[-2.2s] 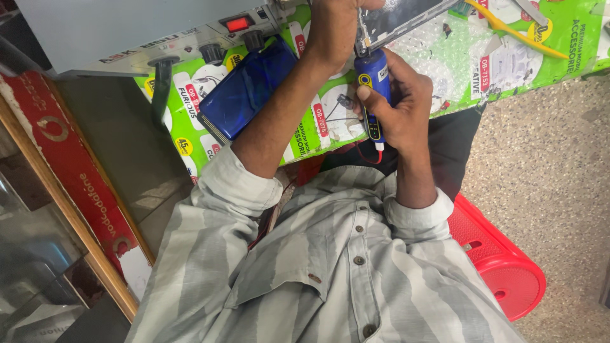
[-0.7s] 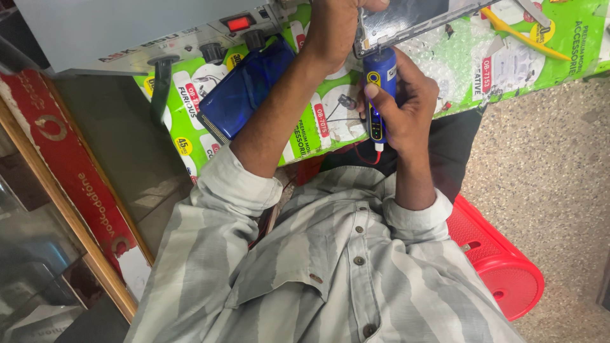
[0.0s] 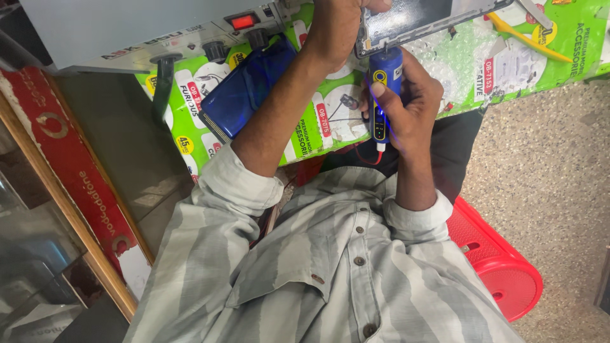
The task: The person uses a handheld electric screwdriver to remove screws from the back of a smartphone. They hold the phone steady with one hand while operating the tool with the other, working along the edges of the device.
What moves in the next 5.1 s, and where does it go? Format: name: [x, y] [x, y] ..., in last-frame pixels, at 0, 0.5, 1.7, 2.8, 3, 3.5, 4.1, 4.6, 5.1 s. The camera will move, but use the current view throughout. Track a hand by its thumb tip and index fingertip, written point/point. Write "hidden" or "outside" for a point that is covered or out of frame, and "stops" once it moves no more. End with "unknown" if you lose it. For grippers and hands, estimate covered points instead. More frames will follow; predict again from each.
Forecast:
blue electric rotary tool: [383, 92] [385, 92] [409, 90] [389, 93] [389, 93] [398, 93] [394, 92] stops
right hand: [373, 85]/[377, 52] [376, 85]/[379, 54] [409, 77]/[401, 57] [380, 84]/[384, 54] [381, 83]/[383, 56] [396, 80]/[392, 60] [386, 82]/[387, 59] [378, 86]/[382, 54] [381, 83]/[383, 59]

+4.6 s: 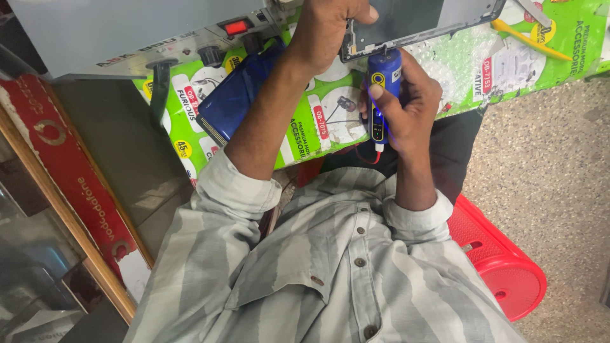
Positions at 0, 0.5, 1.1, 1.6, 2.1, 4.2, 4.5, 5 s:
blue electric rotary tool: [383, 93] [386, 92] [387, 92] [386, 90] [393, 89] [411, 86] [389, 89] [385, 91]
right hand: [374, 85]/[378, 53] [377, 83]/[379, 58] [378, 82]/[380, 55] [377, 79]/[381, 52] [391, 76]/[387, 61] [412, 72]/[403, 50] [387, 79]/[385, 55] [375, 84]/[382, 47]

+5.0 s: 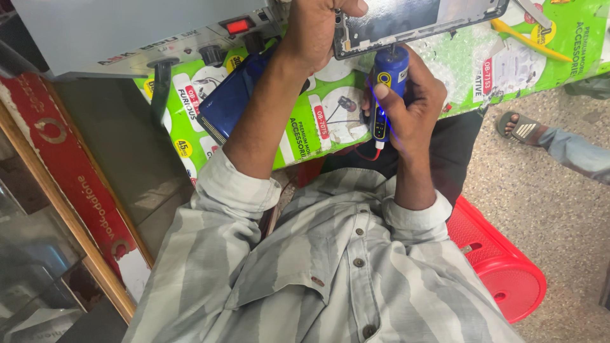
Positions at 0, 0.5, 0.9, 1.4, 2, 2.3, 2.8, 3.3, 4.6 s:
blue electric rotary tool: [387, 91] [388, 93] [389, 93] [391, 92] [400, 91] [397, 91] [397, 92] [393, 92] [388, 92]
left hand: [359, 9]/[356, 3] [358, 11]/[356, 4] [366, 20]/[361, 22] [362, 18]/[358, 20] [359, 15]/[356, 15] [361, 17]/[357, 17] [360, 20]/[356, 19] [358, 20]/[351, 22] [357, 17]/[350, 20]
right hand: [378, 84]/[385, 48] [377, 85]/[386, 49] [382, 84]/[387, 54] [382, 82]/[388, 50] [396, 79]/[393, 60] [389, 81]/[388, 62] [388, 83]/[390, 55] [385, 84]/[386, 55] [381, 81]/[383, 59]

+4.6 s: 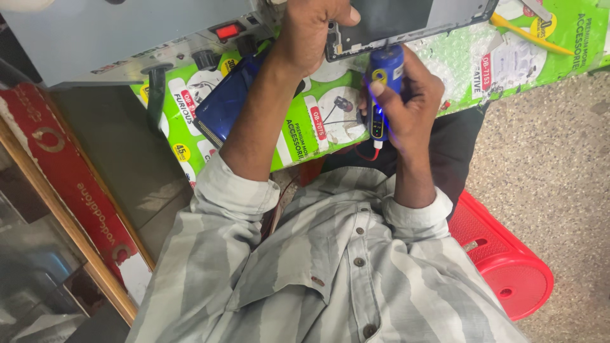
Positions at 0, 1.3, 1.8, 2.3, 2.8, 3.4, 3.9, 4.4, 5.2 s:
blue electric rotary tool: [383, 91] [391, 89] [392, 88] [394, 87] [389, 89] [400, 88] [403, 88] [406, 88] [400, 89]
left hand: [351, 16]/[344, 19] [345, 18]/[341, 19] [344, 19]/[338, 21] [346, 15]/[337, 14] [350, 16]/[343, 20] [348, 18]/[339, 20] [345, 14]/[336, 17] [343, 16]/[332, 19] [342, 15]/[330, 18]
right hand: [375, 80]/[378, 57] [381, 78]/[385, 48] [382, 78]/[385, 50] [386, 76]/[387, 54] [383, 80]/[383, 53] [398, 76]/[392, 57] [402, 76]/[395, 54] [407, 76]/[397, 57] [399, 79]/[394, 58]

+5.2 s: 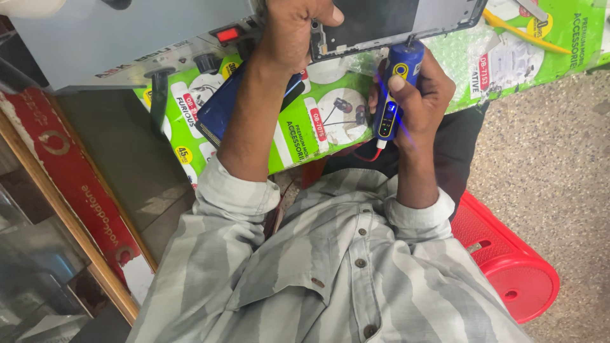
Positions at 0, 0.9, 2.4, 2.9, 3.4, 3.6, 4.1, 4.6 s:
blue electric rotary tool: [396, 89] [393, 89] [386, 92] [391, 93] [414, 74] [407, 79] [390, 91] [361, 109]
opened smartphone frame: [398, 18] [405, 19] [411, 17] [409, 16] [399, 16] [394, 26] [371, 32] [371, 19]
left hand: [338, 17]/[327, 19] [342, 9]/[326, 11] [345, 10]/[339, 9] [345, 10]/[343, 4] outside/[350, 5] [351, 27]/[344, 29] [331, 20]/[324, 5] [327, 2]/[329, 16]
right hand: [395, 79]/[390, 58] [383, 80]/[385, 65] [376, 84]/[388, 45] [387, 88]/[393, 53] [427, 41]/[435, 33] [414, 43]/[420, 43] [391, 80]/[404, 42] [349, 105]/[343, 71]

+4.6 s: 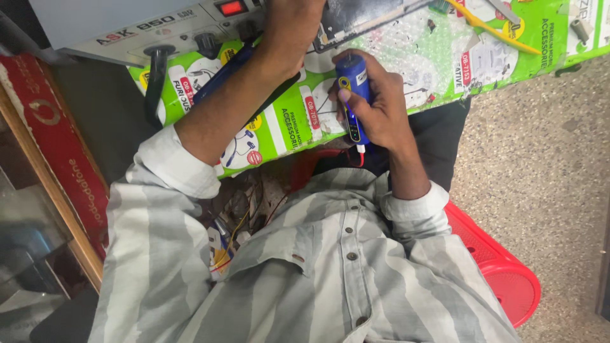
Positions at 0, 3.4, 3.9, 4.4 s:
blue electric rotary tool: [355, 97] [392, 95] stops
opened smartphone frame: [367, 11] hidden [389, 20] [390, 20]
right hand: [344, 92]/[339, 59] [395, 86]/[381, 64] stops

